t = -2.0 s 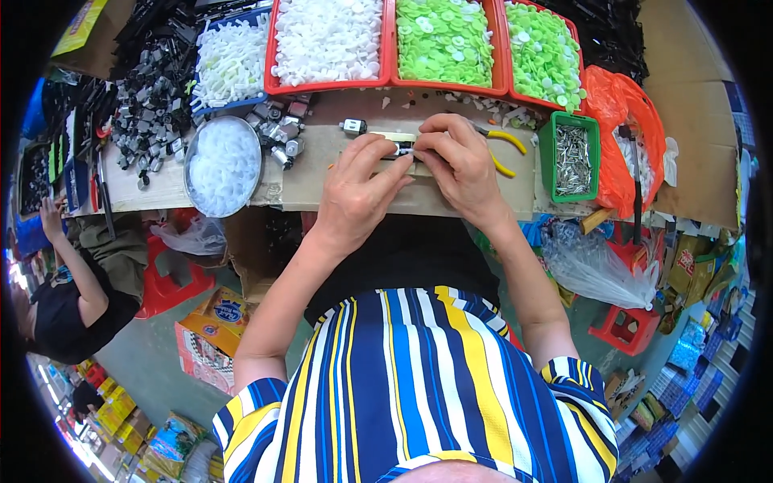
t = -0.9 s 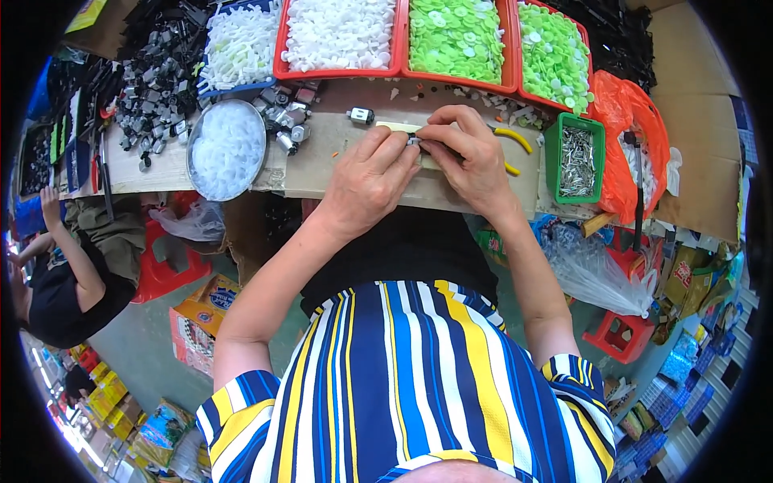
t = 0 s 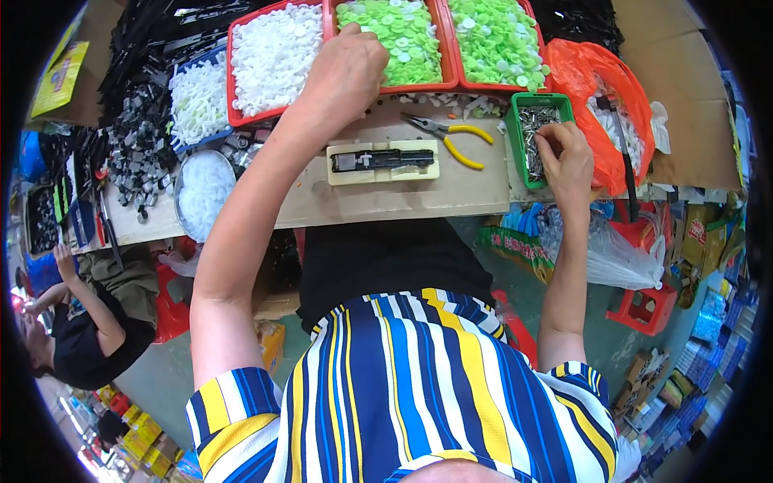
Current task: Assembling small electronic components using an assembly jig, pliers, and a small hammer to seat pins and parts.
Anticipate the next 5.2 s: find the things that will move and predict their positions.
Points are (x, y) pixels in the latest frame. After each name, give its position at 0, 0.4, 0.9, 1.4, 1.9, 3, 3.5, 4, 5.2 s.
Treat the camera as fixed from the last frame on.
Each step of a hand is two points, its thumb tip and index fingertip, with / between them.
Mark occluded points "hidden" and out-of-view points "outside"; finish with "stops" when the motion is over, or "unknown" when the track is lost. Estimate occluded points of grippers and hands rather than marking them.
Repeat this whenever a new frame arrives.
small green gear: hidden (424, 86) (437, 118) (433, 129) (411, 135) hidden hidden hidden hidden
small metal pin: hidden (507, 125) (443, 127) (436, 129) (415, 137) hidden hidden hidden hidden
left hand: (378, 70)/(375, 65) (416, 84)/(412, 82) (430, 113)/(430, 116) (420, 130)/(427, 128) (407, 146)/(412, 140) (363, 195)/(373, 167) (367, 188)/(371, 173) (430, 125)/(435, 111) (492, 53)/(492, 46)
right hand: (542, 138)/(545, 136) (514, 132)/(519, 127) (449, 134)/(456, 130) (446, 134)/(451, 127) (421, 144)/(427, 133) (392, 162)/(392, 154) (420, 156)/(422, 146) (541, 140)/(544, 137) (529, 108)/(535, 104)

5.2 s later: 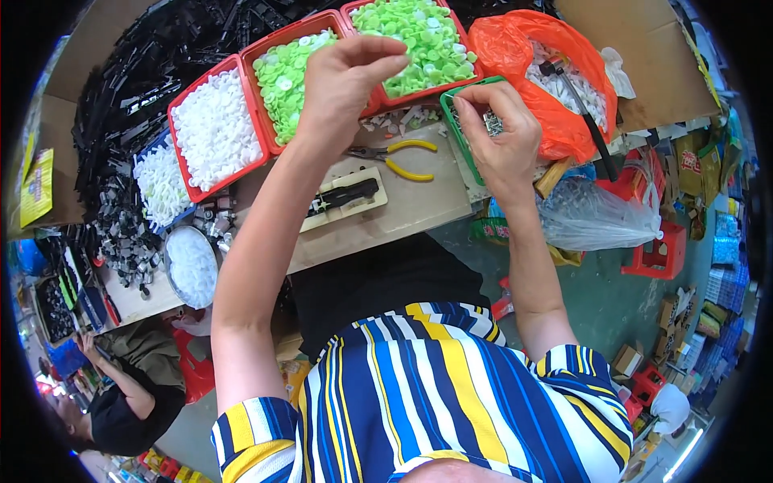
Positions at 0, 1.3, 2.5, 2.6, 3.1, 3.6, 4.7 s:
small green gear: (407, 56) (358, 169) (324, 197) stops
small metal pin: (455, 98) (372, 166) (334, 192) hidden hidden hidden hidden
left hand: (404, 62)/(404, 54) (359, 174)/(359, 144) (331, 222)/(319, 196) (331, 227)/(324, 203) (337, 227)/(336, 203) (332, 223)/(332, 204) (330, 227)/(331, 208)
right hand: (458, 104)/(463, 99) (379, 171)/(376, 159) (345, 195)/(346, 189) (343, 196)/(345, 191) (351, 194)/(343, 186) (362, 198)/(346, 188) (534, 85)/(536, 78)

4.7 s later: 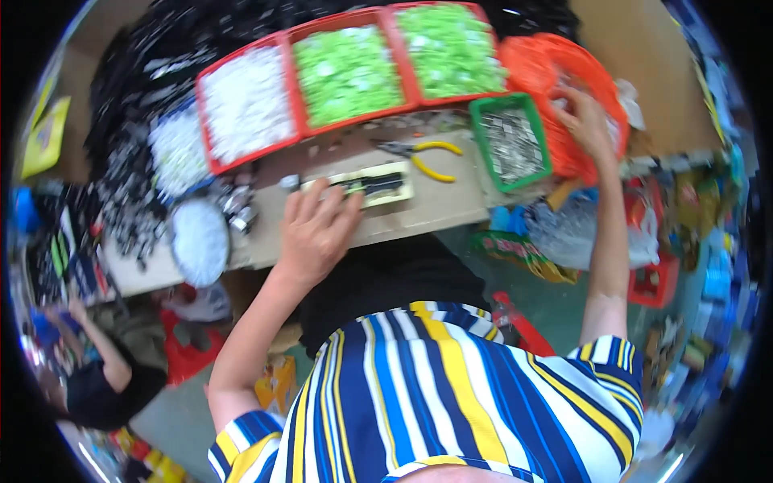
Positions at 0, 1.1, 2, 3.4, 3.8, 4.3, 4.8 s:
white pointed plastic shaft: hidden (595, 114) (457, 115) (336, 193) (360, 187) (350, 191) (367, 196)
small white plastic lever: hidden hidden (188, 232) (220, 227) (300, 196) (321, 197) (344, 196)
left hand: (352, 216)/(358, 196) (172, 128)/(164, 122) (199, 233)/(190, 227) (213, 234)/(206, 224) (295, 207)/(289, 188) (318, 204)/(314, 204) (334, 195)/(340, 199)
right hand: (557, 108)/(560, 102) (597, 100)/(593, 93) (466, 124)/(461, 93) (350, 193)/(350, 170) (368, 194)/(369, 170) (362, 201)/(360, 174) (384, 209)/(383, 185)

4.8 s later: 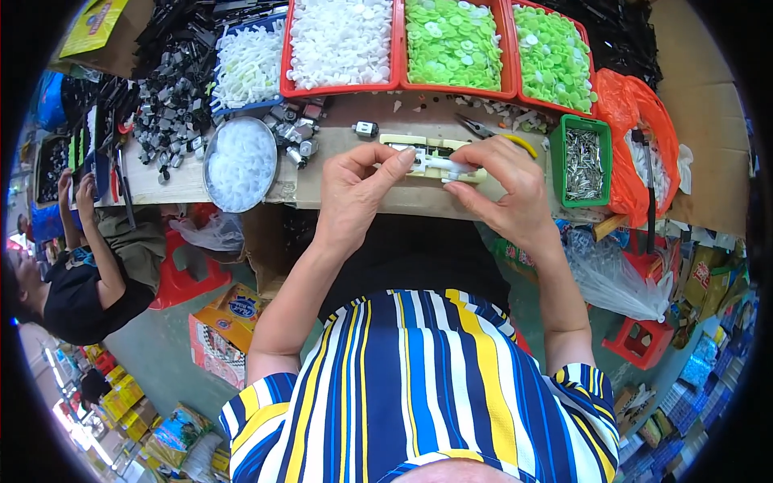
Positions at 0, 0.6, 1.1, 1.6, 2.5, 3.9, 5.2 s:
white pointed plastic shaft: (449, 165) (462, 156) (457, 155) (464, 157) stops
small white plastic lever: (422, 158) (423, 152) (434, 152) hidden hidden (439, 154) (439, 154)
long black plastic housing half: hidden hidden hidden hidden hidden (491, 67) (375, 114)
left hand: (410, 155)/(411, 161) (419, 159)/(418, 144) (425, 159)/(426, 144) (437, 159)/(440, 151) (435, 162)/(438, 155) (415, 106)/(408, 77) (328, 106)/(339, 103)
right hand: (454, 184)/(462, 160) (481, 164)/(483, 154) (476, 159)/(479, 151) (471, 159)/(479, 154) (509, 86)/(509, 70) (522, 90)/(529, 64) (644, 64)/(657, 78)

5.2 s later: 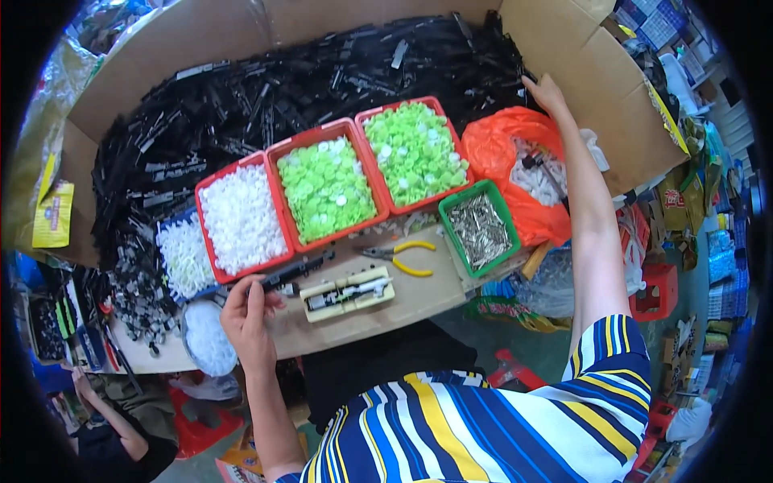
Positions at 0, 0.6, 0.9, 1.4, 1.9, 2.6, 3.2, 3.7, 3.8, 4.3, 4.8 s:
small hammer with black handle: (554, 184) (554, 184) (554, 184) (554, 184) (554, 184) (554, 184) (554, 184) (554, 184) (554, 184) (554, 184) (570, 176)
long black plastic housing half: (294, 272) (290, 275) (285, 284) (283, 292) (266, 176) (320, 193) stops
long black plastic housing cover: hidden hidden hidden hidden hidden (371, 197) (351, 284) (348, 288) (347, 289) (354, 285) (354, 285)
left hand: (254, 283)/(262, 275) (250, 281)/(256, 275) (244, 293)/(250, 285) (242, 305)/(248, 296) (224, 197)/(232, 192) (337, 257)/(331, 234) (315, 281)/(316, 270) (297, 298)/(287, 286) (309, 300)/(299, 287) (344, 303)/(343, 288) (346, 298)/(344, 284)
right hand: (518, 77)/(537, 79) (463, 38)/(476, 51) (378, 20)/(395, 15) (382, 33)/(393, 26) (433, 90)/(436, 68) (371, 198)/(368, 164) (377, 293)/(370, 269) (363, 296)/(361, 274) (364, 294)/(361, 273) (509, 177)/(515, 169) (562, 173)/(567, 165)

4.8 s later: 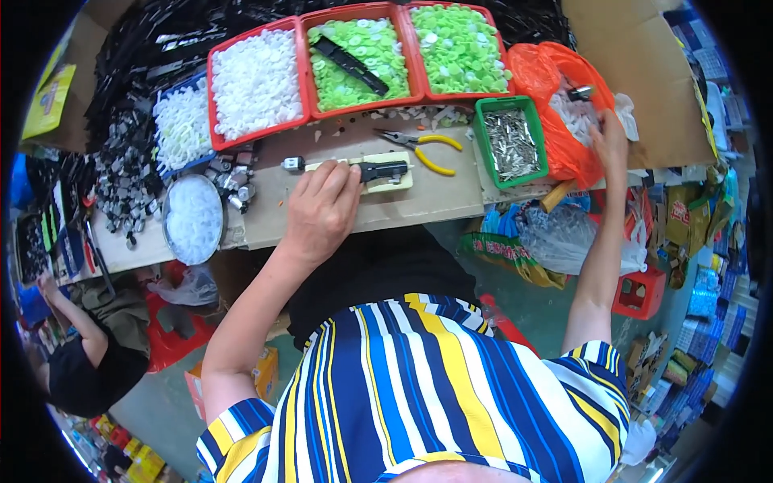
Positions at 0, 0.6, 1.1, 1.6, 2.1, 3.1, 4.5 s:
small hammer with black handle: (600, 126) (420, 184) (424, 178) (382, 174) (384, 174) (460, 167) (489, 111)
long black plastic housing cover: (367, 171) (367, 171) (367, 171) (367, 171) (367, 171) (367, 171) (337, 174)
left hand: (352, 185)/(354, 167) (355, 191)/(356, 170) (355, 193)/(357, 170) (375, 213)/(374, 186) (373, 215)/(374, 190) (357, 200)/(360, 179) (359, 171)/(348, 142)
right hand: (591, 123)/(597, 118) (431, 186)/(430, 168) (428, 182)/(432, 170) (376, 175)/(389, 165) (369, 177)/(389, 165) (427, 183)/(451, 177) (432, 159)/(435, 150)

